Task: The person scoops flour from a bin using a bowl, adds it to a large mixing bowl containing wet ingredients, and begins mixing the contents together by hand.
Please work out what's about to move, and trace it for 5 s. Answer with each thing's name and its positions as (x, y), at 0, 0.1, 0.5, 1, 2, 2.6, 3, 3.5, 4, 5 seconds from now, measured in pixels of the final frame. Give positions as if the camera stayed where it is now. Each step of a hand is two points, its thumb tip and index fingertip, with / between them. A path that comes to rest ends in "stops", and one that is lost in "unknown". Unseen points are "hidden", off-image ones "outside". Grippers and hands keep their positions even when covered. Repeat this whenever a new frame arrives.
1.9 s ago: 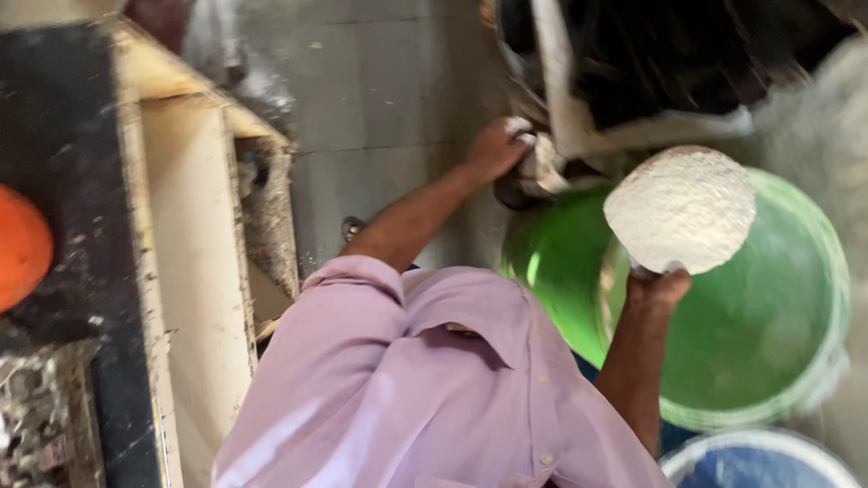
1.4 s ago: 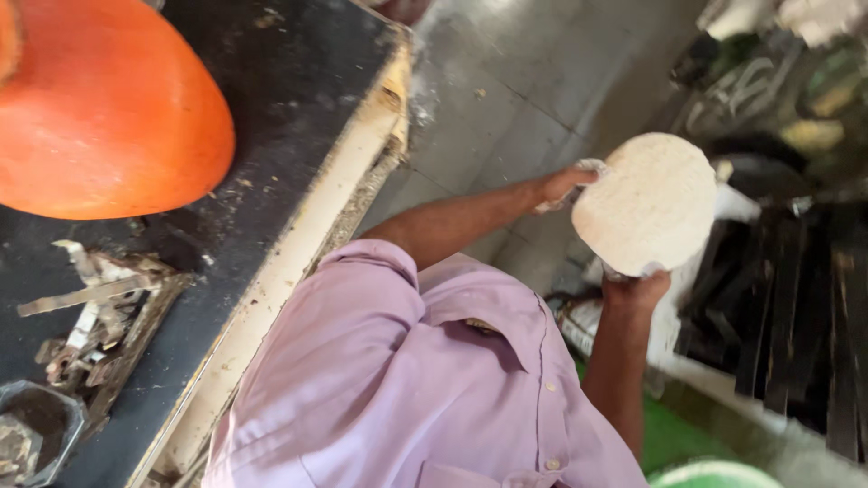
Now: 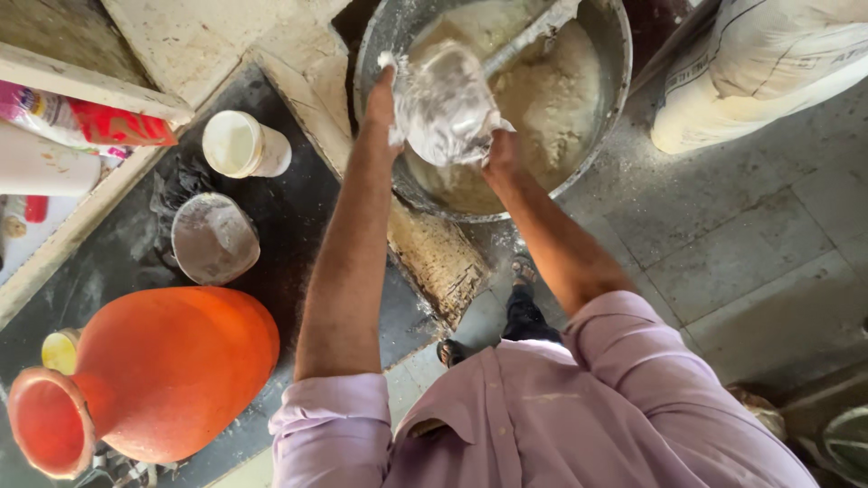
flour-coated metal scoop bowl: (448, 104) (458, 100) (484, 80) (602, 264) outside outside outside outside outside outside
left hand: (391, 61)/(404, 78) (401, 55)/(408, 71) (411, 64)/(413, 73) (455, 151)/(464, 151) outside outside outside outside outside outside
right hand: (492, 118)/(482, 116) (500, 115)/(488, 109) (530, 111)/(523, 103) (602, 293)/(619, 283) outside outside outside outside outside outside

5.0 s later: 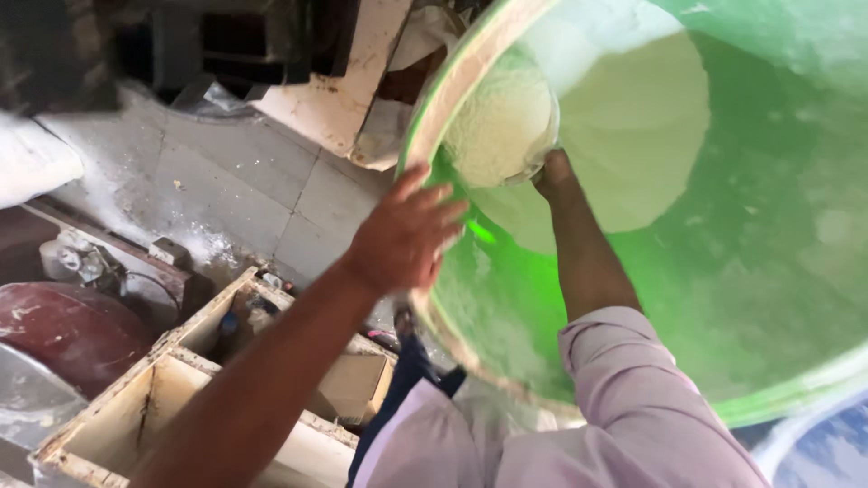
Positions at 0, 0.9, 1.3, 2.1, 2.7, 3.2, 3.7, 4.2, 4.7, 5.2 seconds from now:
flour-coated metal scoop bowl: (502, 125) (668, 186) (687, 184) (134, 305) outside outside outside outside outside outside
left hand: (442, 245)/(462, 227) (427, 257)/(378, 206) (316, 276)/(252, 258) (138, 319)/(148, 284) (29, 438)/(27, 403) (18, 486)/(17, 456) outside outside (60, 429)/(88, 394) (12, 347)/(74, 300)
right hand: (539, 138)/(527, 125) (688, 253)/(677, 207) (726, 255)/(709, 203) (172, 330)/(153, 294) outside outside (0, 411)/(4, 403) outside outside (22, 439)/outside

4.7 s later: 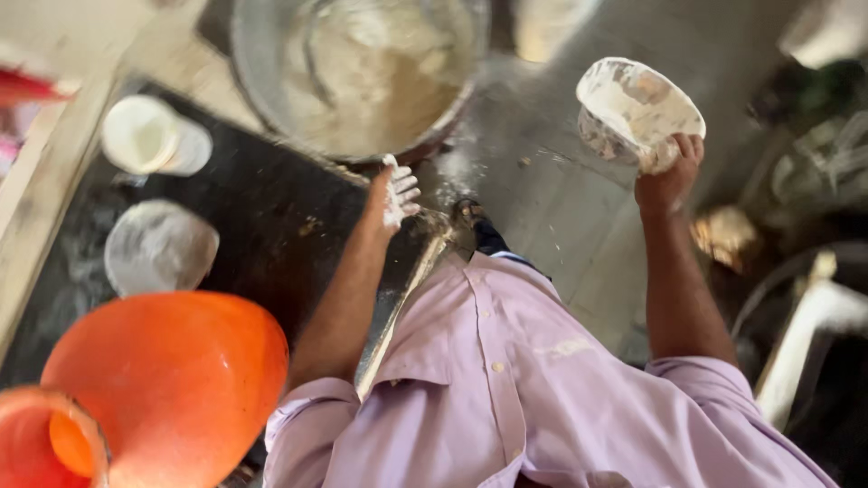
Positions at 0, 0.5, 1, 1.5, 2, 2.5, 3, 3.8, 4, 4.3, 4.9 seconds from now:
flour-coated metal scoop bowl: (637, 114) (765, 449) outside outside outside hidden hidden outside outside outside outside
left hand: (390, 164)/(408, 169) (648, 309)/(640, 311) outside outside outside outside outside outside outside outside (585, 479)/(601, 451)
right hand: (639, 144)/(650, 134) outside outside outside outside outside outside outside outside outside outside

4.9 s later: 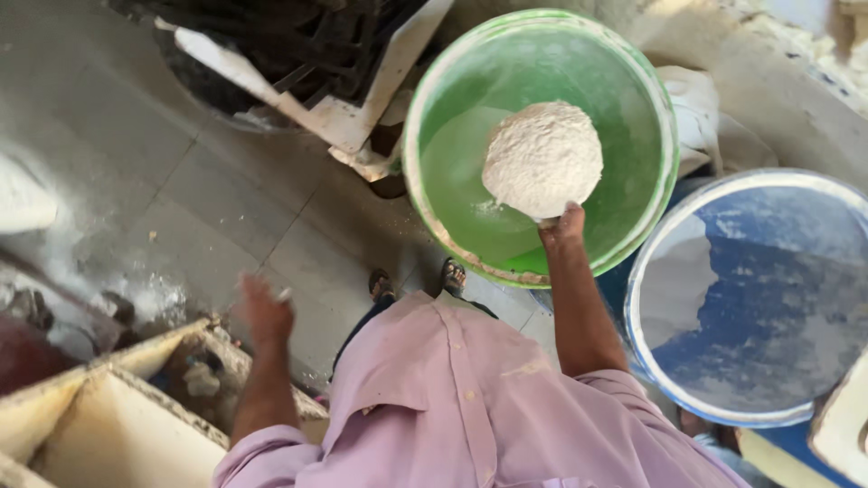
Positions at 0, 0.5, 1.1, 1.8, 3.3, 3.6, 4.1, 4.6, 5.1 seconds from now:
flour-coated metal scoop bowl: (542, 161) (494, 121) (111, 175) outside outside outside (80, 230) (388, 144) (535, 153)
left hand: (289, 290)/(262, 271) (254, 300)/(256, 287) (55, 239)/(81, 217) outside outside outside (34, 223)/(74, 205) (339, 139)/(366, 133) (464, 153)/(464, 117)
right hand: (568, 194)/(557, 176) (529, 148)/(514, 125) (150, 180)/(131, 174) outside outside outside (106, 264)/(89, 253) (404, 216)/(438, 173) (565, 178)/(571, 162)

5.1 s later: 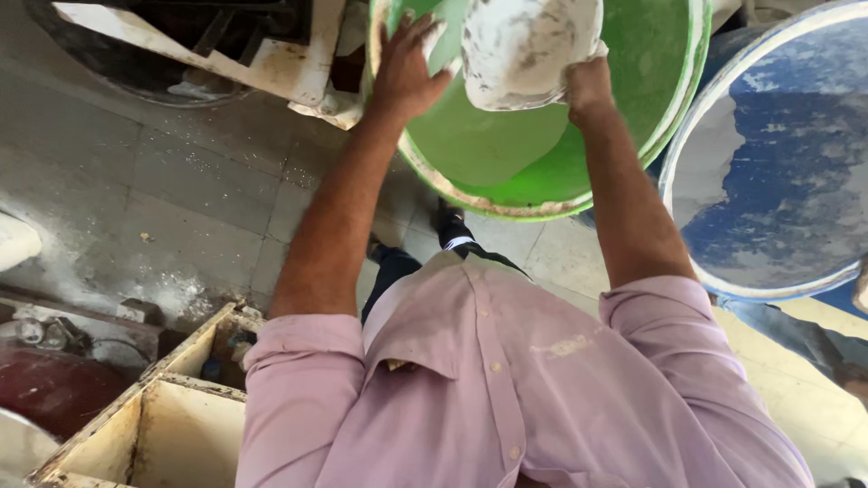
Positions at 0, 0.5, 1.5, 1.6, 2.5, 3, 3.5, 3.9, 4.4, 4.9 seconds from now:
flour-coated metal scoop bowl: (530, 46) (532, 49) hidden hidden (440, 97) (461, 52) (507, 44) (454, 69) (38, 271) outside
left hand: (450, 71)/(440, 24) (413, 97)/(415, 48) (421, 90)/(413, 69) (418, 85)/(411, 66) (416, 96)/(412, 50) (407, 92)/(404, 26) (406, 98)/(364, 46) (285, 194)/(258, 183) (76, 302)/(68, 272) outside
right hand: (570, 71)/(574, 48) (534, 71)/(530, 57) (478, 105)/(485, 102) (461, 105)/(464, 105) (472, 92)/(457, 95) (499, 66)/(481, 51) (550, 79)/(535, 60) (503, 102)/(484, 68) (74, 271)/(54, 254) outside

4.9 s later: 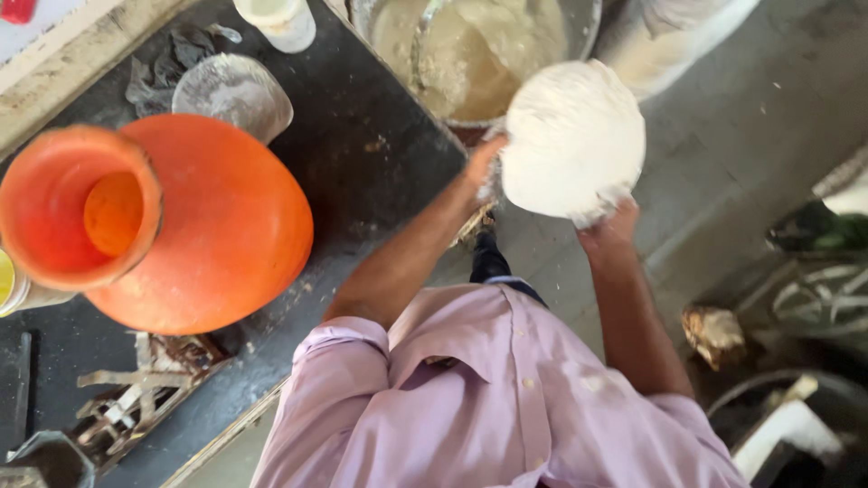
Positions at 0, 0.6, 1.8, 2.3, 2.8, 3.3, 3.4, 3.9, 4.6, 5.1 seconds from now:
flour-coated metal scoop bowl: (572, 140) (452, 18) (629, 182) (658, 477) outside outside outside hidden hidden hidden
left hand: (506, 137)/(524, 134) (400, 7)/(408, 32) (539, 131)/(545, 150) (655, 414)/(658, 424) outside outside outside outside outside outside
right hand: (613, 185)/(597, 167) (493, 61)/(496, 46) (614, 234)/(623, 229) outside outside outside outside outside outside outside

